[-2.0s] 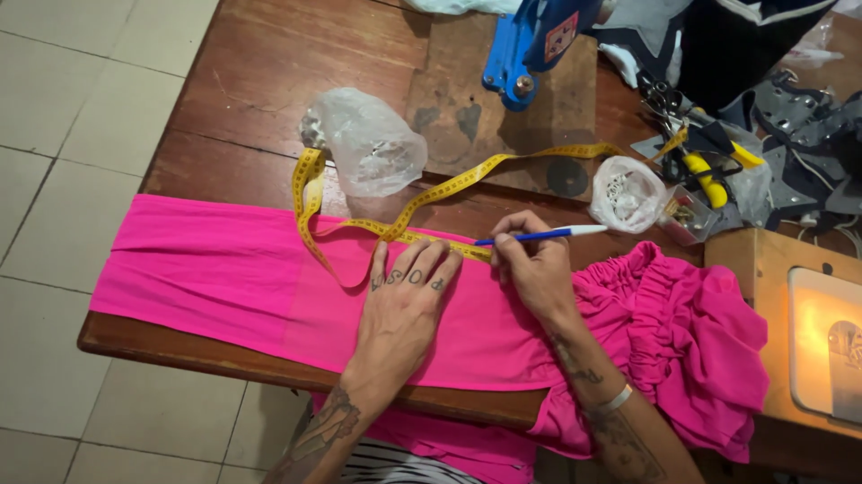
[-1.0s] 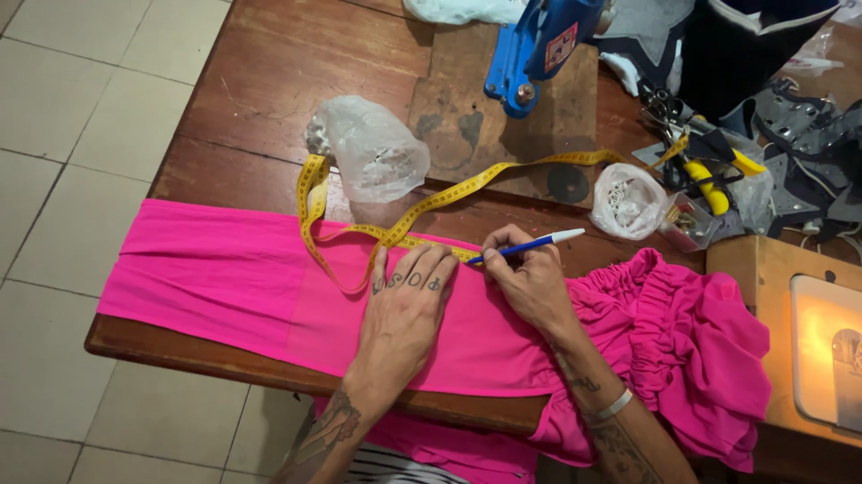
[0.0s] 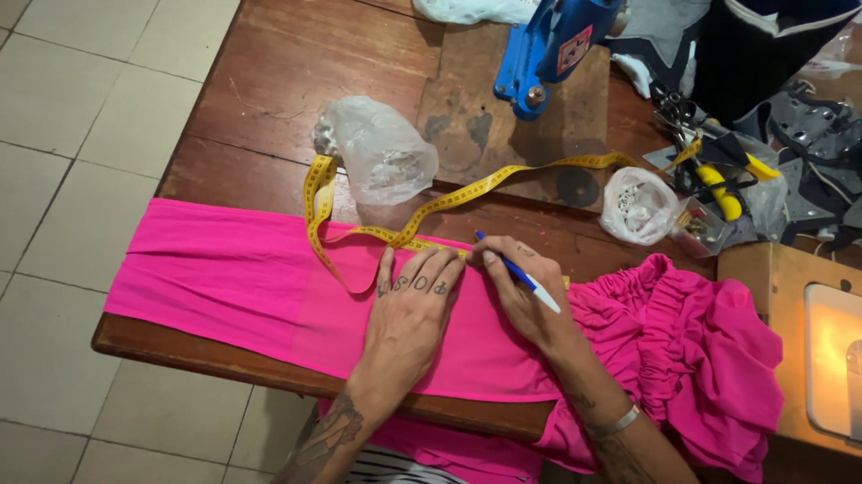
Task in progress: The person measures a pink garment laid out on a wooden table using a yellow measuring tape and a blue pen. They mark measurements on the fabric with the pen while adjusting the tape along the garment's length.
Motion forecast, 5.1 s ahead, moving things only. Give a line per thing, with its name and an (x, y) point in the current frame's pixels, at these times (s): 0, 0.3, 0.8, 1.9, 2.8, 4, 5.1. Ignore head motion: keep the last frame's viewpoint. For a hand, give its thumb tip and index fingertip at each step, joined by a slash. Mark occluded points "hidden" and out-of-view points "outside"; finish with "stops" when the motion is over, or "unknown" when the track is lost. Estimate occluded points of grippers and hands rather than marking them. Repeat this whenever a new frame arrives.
blue and white pen: (519, 273) (517, 272) (522, 266) (522, 239) (502, 245) (478, 282) (480, 278)
yellow measuring tape: (408, 233) (399, 232) (404, 233) (404, 231) (401, 233) (369, 223) (351, 214)
left hand: (456, 294)/(465, 262) (453, 292)/(444, 255) (452, 293)/(442, 256) (451, 294)/(442, 257) (450, 295)/(438, 255) (415, 272)/(404, 238) (367, 269)/(380, 231)
right hand: (486, 250)/(470, 248) (487, 250)/(472, 250) (491, 247)/(476, 247) (478, 241)/(474, 236) (464, 252)/(461, 253) (457, 266)/(442, 251) (461, 265)/(445, 252)

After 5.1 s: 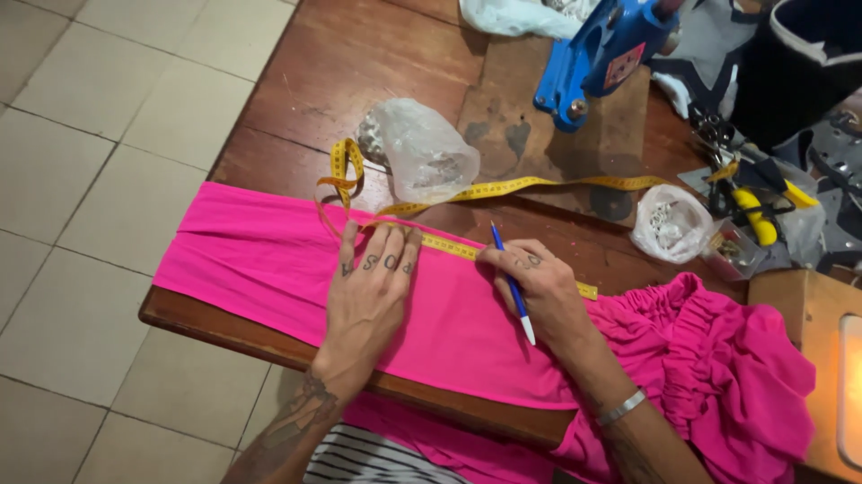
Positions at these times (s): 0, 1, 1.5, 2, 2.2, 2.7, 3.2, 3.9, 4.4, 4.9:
blue and white pen: (513, 284) (524, 282) (556, 244) (511, 242) (509, 243) (508, 244) (507, 256) (490, 262) (497, 257) (526, 235)
yellow measuring tape: (393, 212) (389, 221) (388, 223) (384, 221) (384, 222) (382, 221) (384, 221) (379, 222) stops
left hand: (405, 266)/(420, 230) (435, 282)/(439, 252) (433, 285)/(437, 254) (430, 282)/(437, 251) (430, 281)/(438, 250) (430, 282)/(438, 251) (430, 282)/(438, 249) (427, 282)/(415, 243) (398, 266)/(415, 246) (389, 268)/(415, 247)
right hand: (496, 270)/(481, 256) (500, 267)/(484, 254) (515, 223)/(490, 224) (465, 253)/(461, 245) (467, 253)/(462, 248) (466, 252)/(463, 248) (474, 240)/(454, 227) (462, 243)/(447, 240) (465, 240)/(447, 237) (484, 214)/(465, 214)

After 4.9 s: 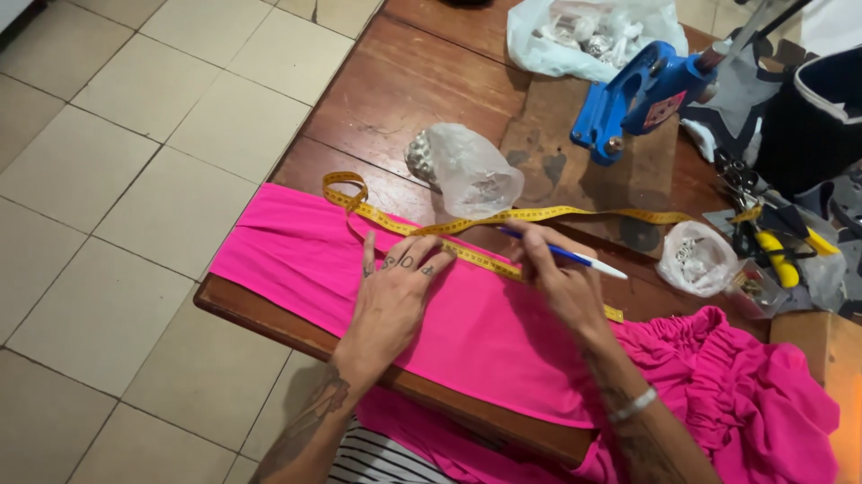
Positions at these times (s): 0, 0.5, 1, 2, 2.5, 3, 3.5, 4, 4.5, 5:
blue and white pen: (563, 253) (537, 249) (517, 257) (516, 255) (591, 259) (597, 274) (497, 270) stops
yellow measuring tape: (420, 231) (417, 230) (417, 230) (418, 228) (419, 229) (418, 229) (417, 225) (403, 217) (390, 215) (392, 217)
left hand: (430, 274)/(454, 257) (428, 274)/(455, 255) (430, 274)/(453, 256) (430, 271)/(455, 254) (434, 272)/(455, 256) (431, 274)/(454, 255) (432, 276)/(453, 249) (429, 268)/(432, 239) (406, 252)/(423, 240) (408, 258)/(427, 243)
right hand: (525, 230)/(505, 229) (498, 247)/(491, 246) (479, 257)/(475, 253) (475, 256)/(469, 253) (585, 226)/(539, 211) (582, 235)/(550, 209) (479, 263)/(460, 248) (473, 260)/(459, 252) stops

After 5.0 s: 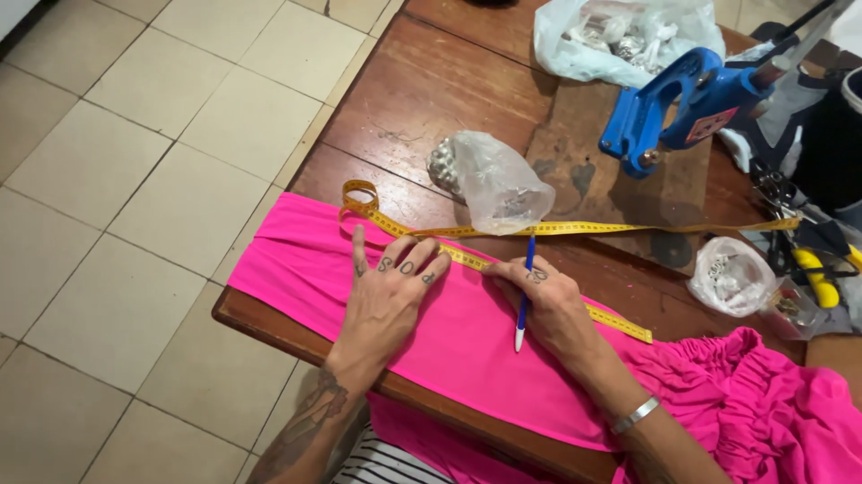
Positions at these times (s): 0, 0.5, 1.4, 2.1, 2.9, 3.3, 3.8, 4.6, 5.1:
blue and white pen: (525, 293) (526, 294) (534, 289) (548, 311) (514, 256) (513, 259) (512, 259) (487, 286) (485, 289)
yellow measuring tape: (415, 233) (417, 234) (414, 232) (410, 234) (408, 233) (409, 232) (410, 232) (403, 225) (394, 219)
left hand: (430, 275)/(449, 259) (423, 274)/(450, 256) (440, 277)/(447, 257) (443, 283)/(448, 257) (441, 281)/(445, 255) (442, 282)/(445, 256) (442, 283)/(447, 256) (424, 265)/(426, 241) (398, 192)/(392, 188)
right hand: (494, 281)/(482, 270) (496, 281)/(483, 268) (492, 282)/(491, 268) (516, 290)/(492, 257) (468, 262)/(469, 258) (469, 265)/(469, 262) (468, 263)/(470, 261) (465, 263)/(451, 252) (461, 267)/(448, 255)

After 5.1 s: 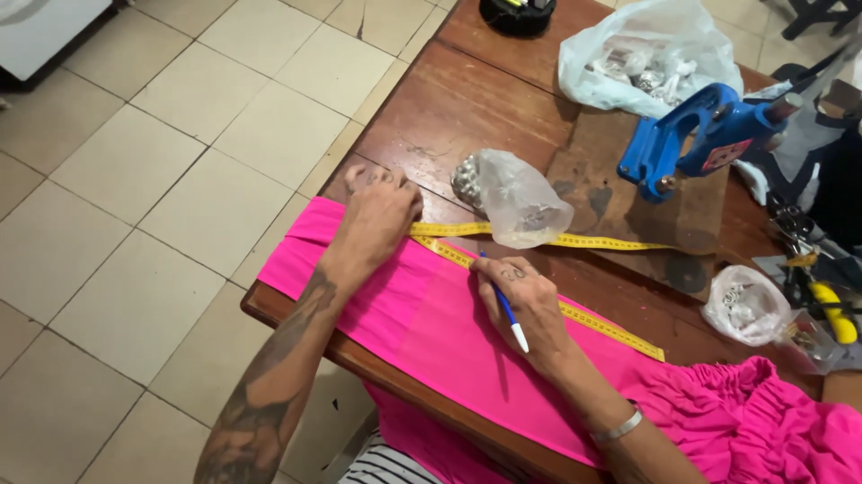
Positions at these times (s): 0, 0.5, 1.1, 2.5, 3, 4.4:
blue and white pen: (504, 301) (506, 300) (515, 296) (520, 292) (530, 293) (503, 259)
left hand: (425, 205)/(420, 200) (433, 270)/(451, 256) (429, 267)/(448, 255) (412, 277)/(449, 260) stops
right hand: (481, 279)/(469, 267) (483, 277)/(470, 264) (488, 270)/(477, 263) (490, 266)/(479, 259) (489, 263)/(470, 240) (462, 263)/(461, 260)

